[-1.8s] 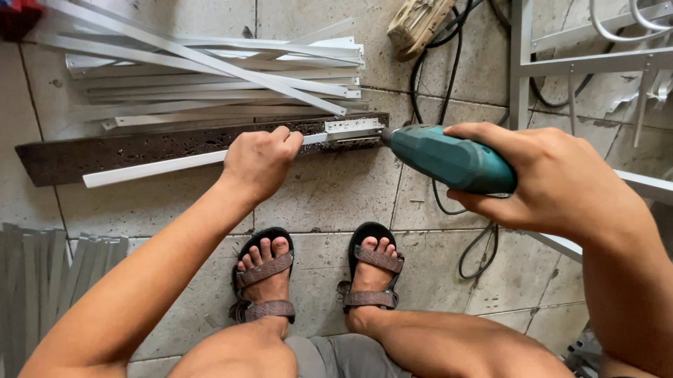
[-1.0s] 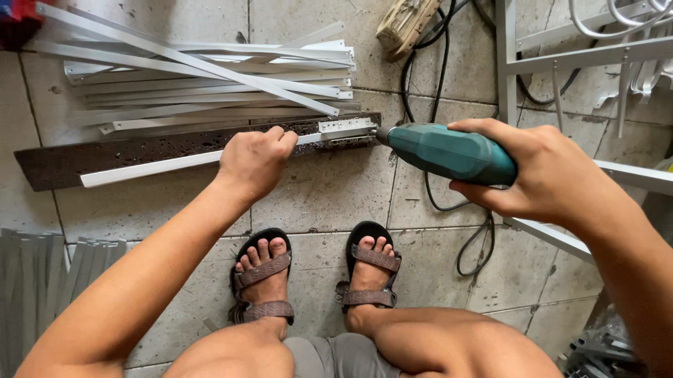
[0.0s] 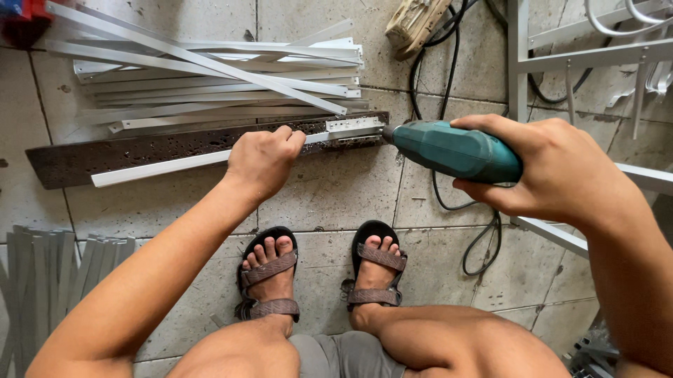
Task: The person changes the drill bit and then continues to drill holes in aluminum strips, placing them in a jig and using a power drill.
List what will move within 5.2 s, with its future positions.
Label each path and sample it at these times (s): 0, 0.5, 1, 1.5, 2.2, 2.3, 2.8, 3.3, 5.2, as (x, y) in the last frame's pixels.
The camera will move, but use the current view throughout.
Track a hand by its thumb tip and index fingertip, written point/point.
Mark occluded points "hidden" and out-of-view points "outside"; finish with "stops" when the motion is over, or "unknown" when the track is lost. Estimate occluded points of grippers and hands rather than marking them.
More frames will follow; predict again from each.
teal power drill: (455, 151) (447, 150) (442, 156) (506, 178) (450, 219) (451, 214) stops
bundle of aluminum strips: (233, 154) (235, 155) (238, 155) (239, 162) (210, 150) (191, 151) (192, 190) (192, 243) (323, 221)
left hand: (272, 150)/(286, 152) (272, 150)/(285, 152) (274, 150)/(285, 151) (272, 152)/(282, 157) (202, 143)/(224, 141) (176, 137)/(196, 137) (131, 169)/(149, 171) (295, 260)/(291, 260) (319, 209)/(320, 209)
right hand: (464, 189)/(455, 129) (457, 186)/(448, 128) (447, 198)/(442, 133) (526, 230)/(525, 153) (475, 223)/(453, 225) (475, 218)/(464, 225) (348, 221)/(344, 216) (330, 212)/(327, 213) (342, 242)/(339, 237)

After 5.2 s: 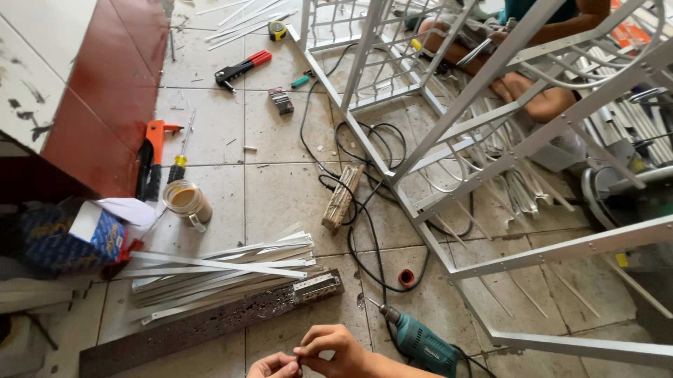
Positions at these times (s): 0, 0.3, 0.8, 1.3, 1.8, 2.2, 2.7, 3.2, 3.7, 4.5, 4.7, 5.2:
bundle of aluminum strips: (294, 362) (291, 365) outside outside (293, 366) (293, 367) (295, 363) (236, 350) (234, 375) (240, 334) (249, 321) (243, 311)
left hand: (298, 364)/(300, 365) (292, 368)/(293, 368) (287, 377)/(294, 357) outside (305, 363)/(313, 366) (302, 367)/(310, 369) (305, 365)/(308, 368) (265, 349)/(272, 348) (279, 359)/(282, 368) (278, 319)/(276, 322) (279, 314)/(278, 315) (276, 299)/(274, 304)
right hand: (298, 360)/(295, 356) (294, 363)/(290, 357) (318, 350)/(321, 344) (317, 364)/(319, 361) (302, 353)/(302, 346) (299, 360)/(293, 353) (307, 361)/(301, 352) (333, 326)/(332, 322) (333, 344)/(332, 338) (341, 303)/(342, 295) (348, 303)/(346, 288) (388, 316)/(383, 307)

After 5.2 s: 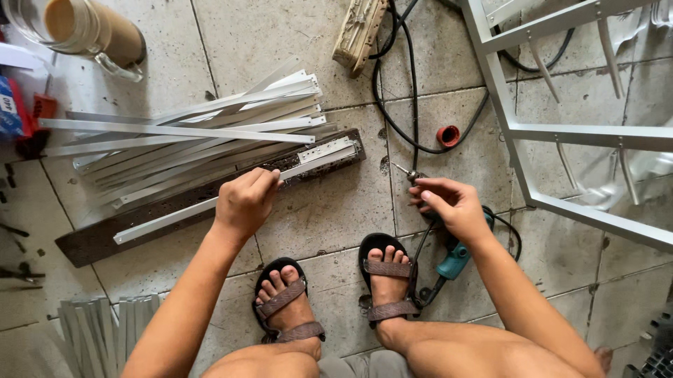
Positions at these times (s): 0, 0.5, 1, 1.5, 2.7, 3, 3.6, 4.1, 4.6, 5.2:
teal power drill: (459, 229) (459, 229) (461, 209) (432, 203) (362, 186) (325, 172) (298, 175) (310, 177) (323, 178) (324, 182)
left hand: (276, 177)/(275, 182) (274, 174)/(274, 183) (276, 176)/(276, 184) (277, 178)/(270, 188) (273, 178)/(271, 189) (272, 177)/(268, 190) (278, 177)/(273, 188) (266, 186)/(274, 187) stops
right hand: (421, 194)/(416, 180) (489, 235)/(516, 229) (475, 230)/(466, 223) (489, 234)/(505, 175) (462, 204)/(436, 146) (432, 186)/(395, 130) (429, 205)/(390, 140) (438, 208)/(407, 143) (452, 208)/(415, 142) (455, 210)/(412, 147)

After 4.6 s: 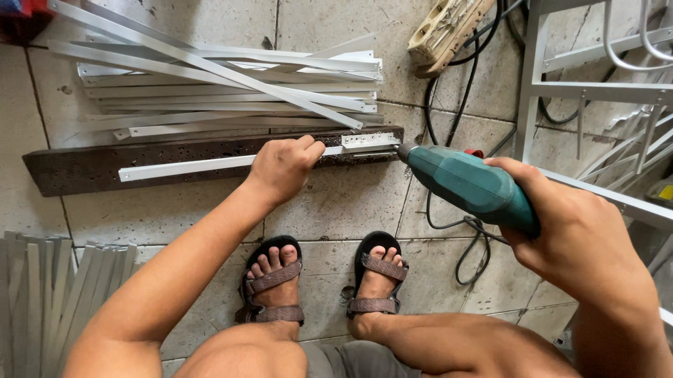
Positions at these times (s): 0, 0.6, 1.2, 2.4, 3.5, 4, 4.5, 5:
teal power drill: (470, 187) (471, 189) (464, 193) (466, 189) (490, 231) (469, 244) (451, 255) (451, 255)
bundle of aluminum strips: (258, 161) (256, 160) (265, 157) (261, 156) (246, 168) (302, 95) (366, 218) (463, 298)
left hand: (296, 157)/(307, 160) (296, 157)/(307, 160) (300, 157)/(311, 158) (295, 153)/(308, 156) (293, 167)/(298, 167) (306, 99)/(304, 114) (367, 220)/(366, 231) (424, 294)/(412, 298)
right hand: (508, 233)/(497, 164) (510, 235)/(494, 168) (504, 239)/(490, 173) (498, 230)/(489, 170) (492, 265)/(510, 243) unknown

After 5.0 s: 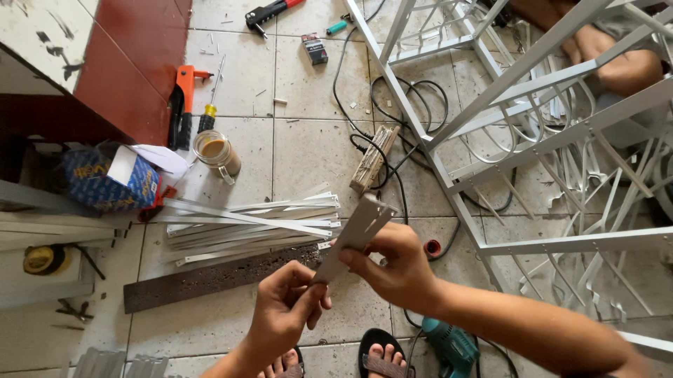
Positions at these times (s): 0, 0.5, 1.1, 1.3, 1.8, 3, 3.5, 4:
bundle of aluminum strips: (328, 268) (332, 273) (339, 280) (346, 278) (331, 251) (253, 224) (254, 226) hidden
left hand: (325, 288)/(320, 294) (327, 295)/(314, 306) (342, 295)/(336, 297) (348, 297)/(341, 293) (313, 251)/(315, 265) (235, 217)/(246, 215) (250, 228)/(250, 224) (221, 262)/(217, 251)
right hand: (342, 257)/(336, 250) (346, 262)/(352, 274) (352, 256)/(342, 263) (373, 241)/(366, 256) (404, 217)/(387, 234) (359, 337)/(352, 348) stops

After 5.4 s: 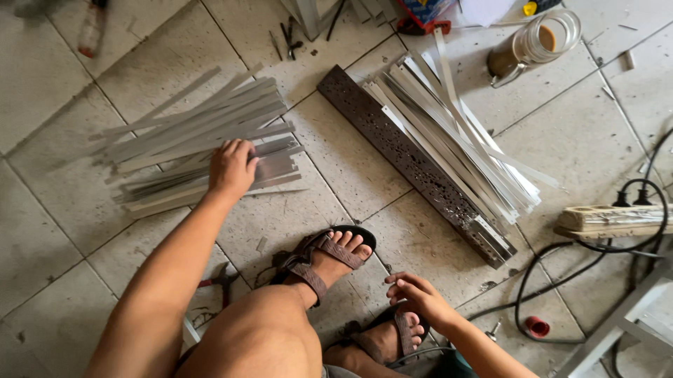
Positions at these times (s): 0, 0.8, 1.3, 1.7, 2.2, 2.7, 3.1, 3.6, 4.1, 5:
bundle of gray aluminum strips: hidden hidden (223, 168) (226, 166) (230, 165) (242, 159) (294, 195) (409, 256) (419, 254) (418, 253)
left hand: (254, 161)/(252, 154) (254, 163)/(251, 155) (253, 154)/(255, 148) (262, 157)/(257, 151) (272, 164)/(257, 158) (282, 164)/(261, 162) (334, 198)/(315, 199) (437, 265)/(411, 267) (436, 235)/(436, 246) (437, 246)/(428, 252)
right hand: (399, 282)/(386, 283) (399, 280)/(387, 280) (401, 278)/(389, 278) (402, 278)/(391, 278) (403, 279)/(392, 279) (407, 281)/(395, 280) (413, 275)/(400, 272) (435, 255)/(433, 250) (441, 249)/(441, 247) (444, 253)/(445, 247)

